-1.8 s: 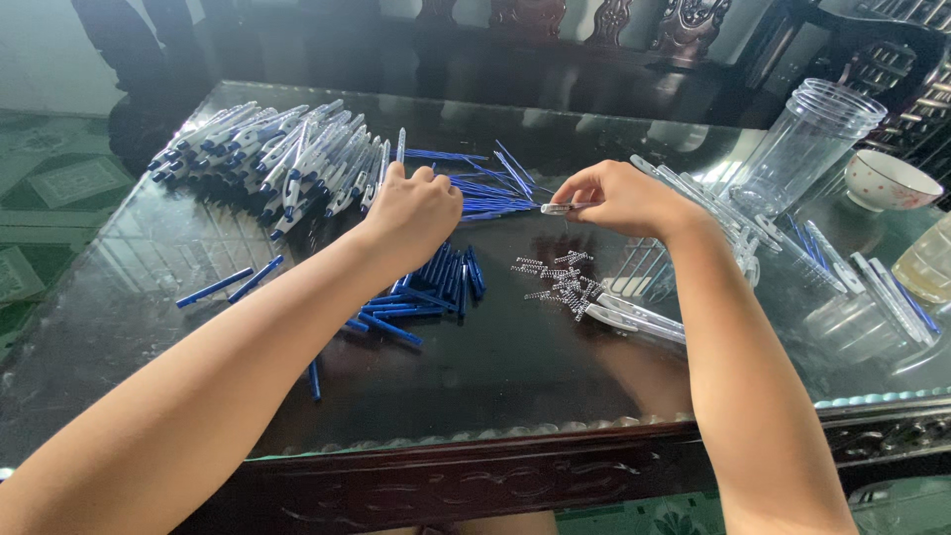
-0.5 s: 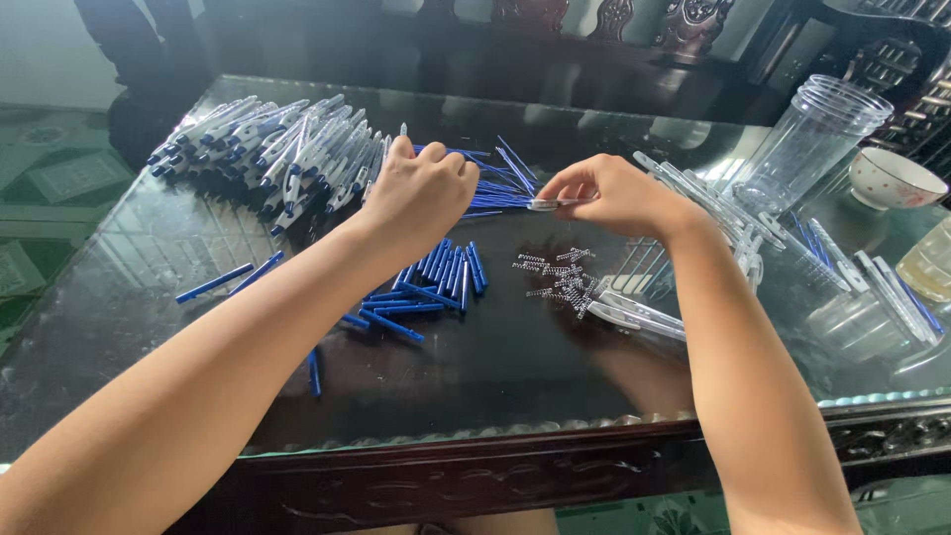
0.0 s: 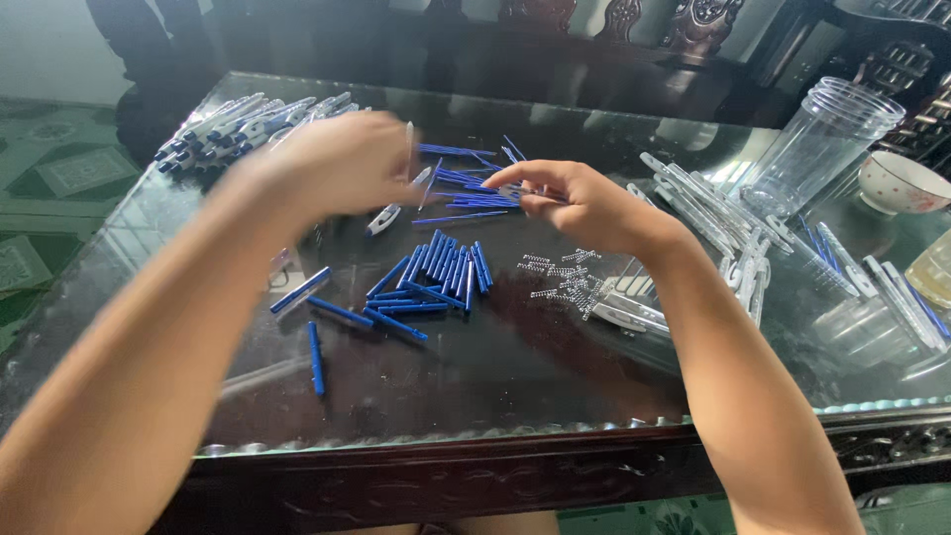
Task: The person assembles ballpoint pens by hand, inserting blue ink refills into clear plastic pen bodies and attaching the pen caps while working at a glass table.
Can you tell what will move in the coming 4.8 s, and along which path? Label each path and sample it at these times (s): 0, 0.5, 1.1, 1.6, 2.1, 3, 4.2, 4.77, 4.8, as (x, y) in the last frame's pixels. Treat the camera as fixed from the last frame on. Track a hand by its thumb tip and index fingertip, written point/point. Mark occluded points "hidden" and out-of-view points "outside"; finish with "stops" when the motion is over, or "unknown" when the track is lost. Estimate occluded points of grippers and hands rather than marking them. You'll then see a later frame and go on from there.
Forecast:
clear pen barrel: (532, 193) (539, 203) (540, 190) (535, 188) (538, 181) (543, 168) (533, 170) (385, 108) (371, 116)
blue plastic pen tube: (218, 274) (218, 269) (326, 195) (424, 128) (429, 132) (434, 131) hidden hidden hidden
thin blue ink refill: (470, 184) (477, 204) (476, 186) (469, 181) (472, 167) (483, 150) hidden hidden hidden
left hand: (427, 205)/(386, 187) (229, 265)/(207, 247) (406, 141)/(427, 143) (434, 138)/(447, 143) (440, 133)/(448, 138) (456, 137)/(456, 140) (486, 179)/(464, 198) (340, 127)/(345, 144) (322, 127)/(331, 146)
right hand: (528, 206)/(489, 191) (561, 221)/(495, 207) (530, 198)/(491, 186) (518, 197)/(481, 189) (521, 186)/(489, 177) (524, 178)/(495, 155) (507, 186)/(501, 148) (602, 184)/(608, 159) (623, 187)/(629, 169)

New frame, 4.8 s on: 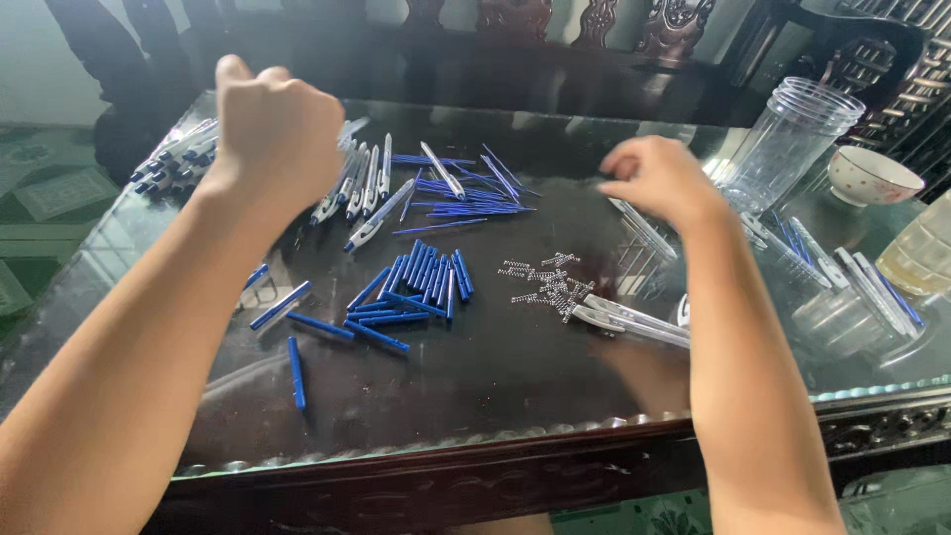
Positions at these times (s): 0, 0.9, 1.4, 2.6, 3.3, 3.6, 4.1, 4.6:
clear pen barrel: hidden (594, 182) (561, 206) (566, 194) (558, 206) (559, 209) (556, 206) (538, 201)
left hand: (300, 143)/(309, 161) (499, 284)/(492, 275) (499, 258)/(490, 259) (440, 237)/(423, 224) (425, 229)/(430, 217) (434, 225)/(448, 215) (438, 214)/(446, 209) (454, 192)/(444, 206)
right hand: (600, 191)/(605, 173) (589, 198)/(595, 197) (553, 214)/(547, 214) (537, 146)/(548, 191) (528, 200)/(516, 206) (532, 200)/(508, 203) (537, 200)/(508, 196) (516, 206)/(485, 199)

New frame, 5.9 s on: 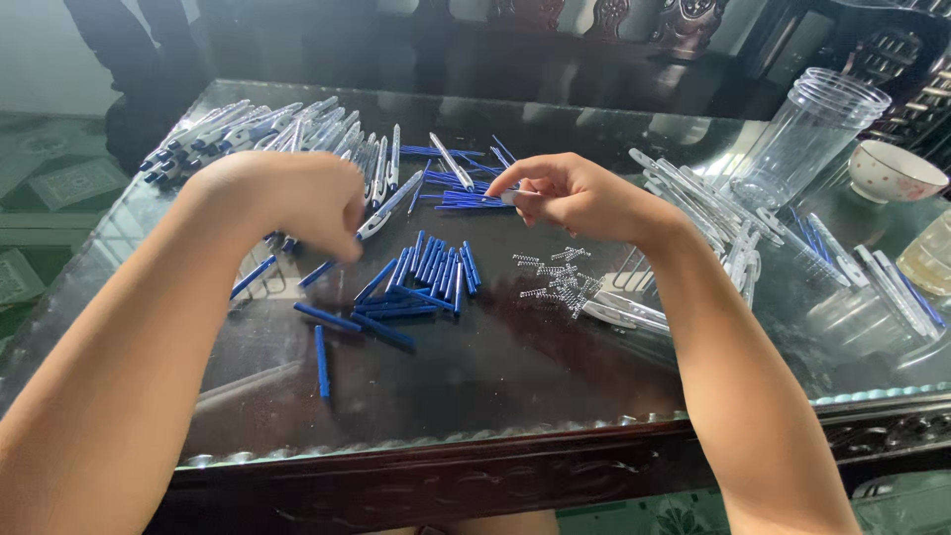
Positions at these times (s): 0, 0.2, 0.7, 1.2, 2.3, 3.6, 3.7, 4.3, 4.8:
clear pen barrel: (532, 196) (533, 192) (535, 196) (534, 191) (520, 178) (403, 109) (352, 114) hidden hidden
blue plastic pen tube: (316, 273) (398, 201) (427, 199) (436, 193) (458, 176) hidden hidden hidden hidden
left hand: (344, 257)/(338, 241) (425, 218)/(419, 210) (423, 207)/(436, 198) (432, 200)/(441, 200) (453, 190)/(449, 197) (371, 123)/(363, 129) (326, 119)/(311, 128) (370, 158)/(334, 162) (511, 264)/(516, 262)
right hand: (522, 202)/(495, 201) (518, 201)/(492, 198) (520, 199)/(490, 196) (522, 199)/(491, 193) (505, 189)/(486, 164) (574, 157)/(589, 105) (626, 174)/(634, 144) (662, 213)/(679, 203) (639, 217)/(641, 197)

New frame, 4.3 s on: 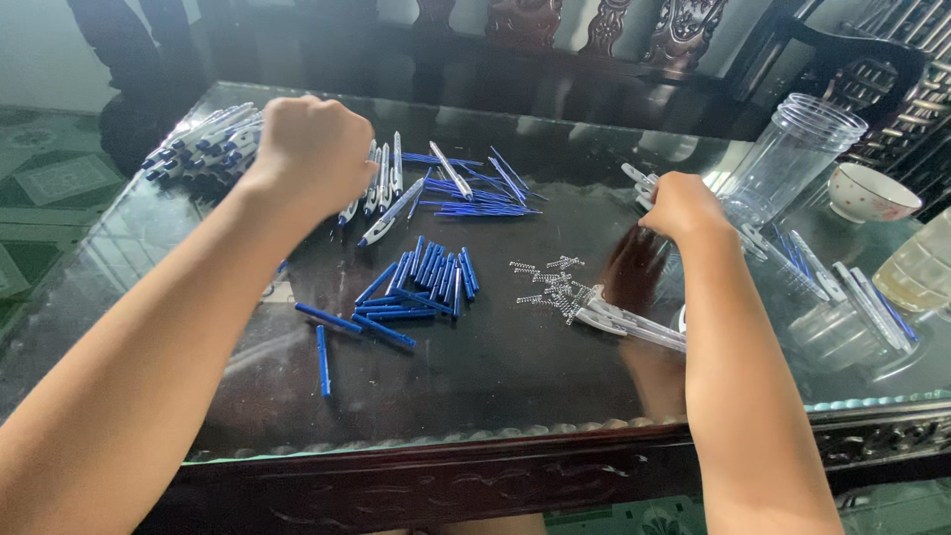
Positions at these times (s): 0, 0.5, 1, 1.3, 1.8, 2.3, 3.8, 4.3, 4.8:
clear pen barrel: hidden (623, 213) (576, 206) (550, 207) (543, 204) (547, 202) (535, 182) (519, 195) (520, 187)
thin blue ink refill: hidden hidden hidden hidden hidden hidden (443, 152) (461, 113) (454, 113)
left hand: (372, 164)/(336, 167) (507, 271)/(512, 270) (509, 258)/(490, 259) (508, 206)/(498, 211) (498, 197)/(498, 203) (504, 206)/(496, 208) (424, 208)/(400, 193) (490, 168)/(492, 161) (482, 161)/(486, 158)
right hand: (653, 226)/(669, 217) (631, 229)/(632, 210) (582, 219)/(564, 214) (550, 217)/(533, 214) (544, 214)/(533, 205) (532, 221)/(520, 205) (534, 195)/(520, 191) (515, 208)/(507, 208) (511, 202)/(509, 200)

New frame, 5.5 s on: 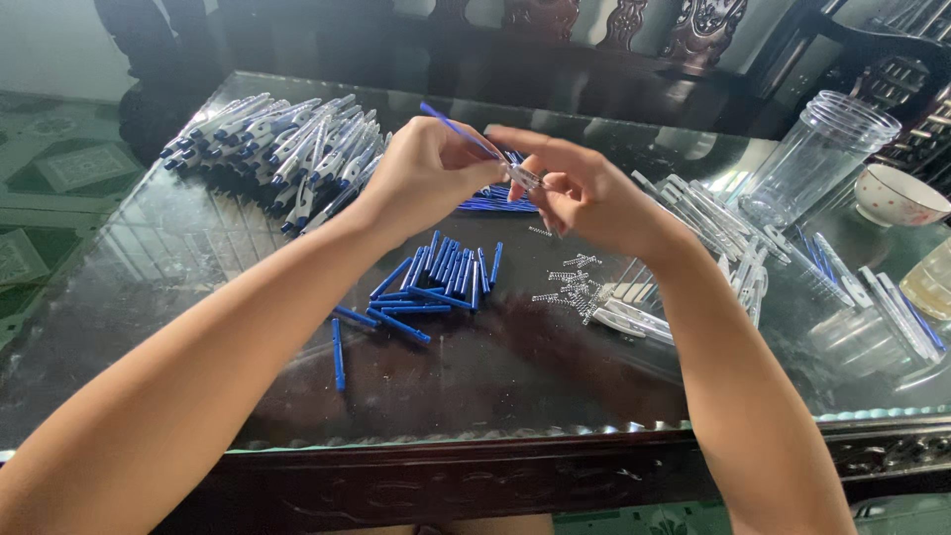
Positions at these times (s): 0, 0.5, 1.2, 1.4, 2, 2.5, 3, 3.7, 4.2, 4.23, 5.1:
clear pen barrel: (529, 180) (529, 168) (534, 171) (531, 185) (544, 194) (545, 194) (546, 194) (543, 182) (530, 175) (530, 175) (538, 176)
blue plastic pen tube: hidden hidden (267, 261) (355, 232) (419, 197) (421, 196) (423, 196) (444, 173) (461, 165) (467, 168) (484, 169)
thin blue ink refill: (464, 135) (459, 122) (471, 145) (468, 171) (470, 195) (471, 195) (472, 194) (491, 178) hidden hidden hidden
left hand: (497, 169)/(494, 173) (493, 102)/(483, 178) (288, 256)/(270, 254) (376, 225)/(375, 220) (413, 214)/(413, 202) (412, 212)/(417, 201) (414, 214)/(419, 201) (441, 176)/(450, 180) (472, 165)/(462, 167) stops
right hand: (536, 193)/(494, 130) (520, 180)/(486, 137) (522, 183)/(502, 163) (533, 200)/(497, 176) (540, 217)/(502, 199) (543, 217)/(507, 201) (540, 219)/(506, 200) (540, 193)/(508, 177) (512, 187)/(497, 153) (514, 188)/(499, 156) (509, 177)/(507, 163)

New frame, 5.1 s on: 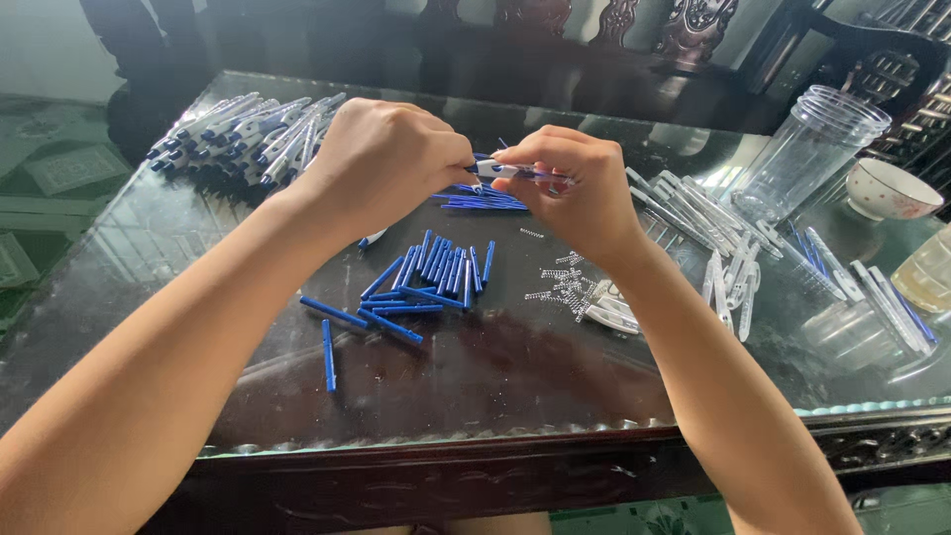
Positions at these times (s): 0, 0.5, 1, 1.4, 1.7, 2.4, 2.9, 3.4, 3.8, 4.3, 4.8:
clear pen barrel: (526, 174) (523, 175) (344, 124) hidden hidden hidden hidden hidden hidden hidden hidden
clear pen barrel: (621, 305) (621, 305) (621, 305) (621, 305) (658, 321) (665, 275) (608, 208) (594, 198) (596, 196) (591, 191) (589, 190)
left hand: (465, 166)/(454, 172) (474, 183)/(464, 174) (328, 136)/(314, 130) (355, 166)/(321, 161) (421, 181)/(392, 174) (525, 236)/(533, 238) (528, 198)/(526, 210) (527, 192)/(525, 206) (525, 194)/(526, 206) (525, 181)/(530, 194) (527, 183)/(535, 191)
right hand: (497, 175)/(495, 162) (497, 176)/(486, 164) (617, 186)/(614, 172) (624, 282)/(628, 271) (624, 324)/(618, 272) (608, 258)/(595, 249) (566, 220)/(546, 205) (547, 210)/(536, 200) (552, 211)/(540, 197) (553, 206)/(542, 189) (553, 207)/(543, 189)

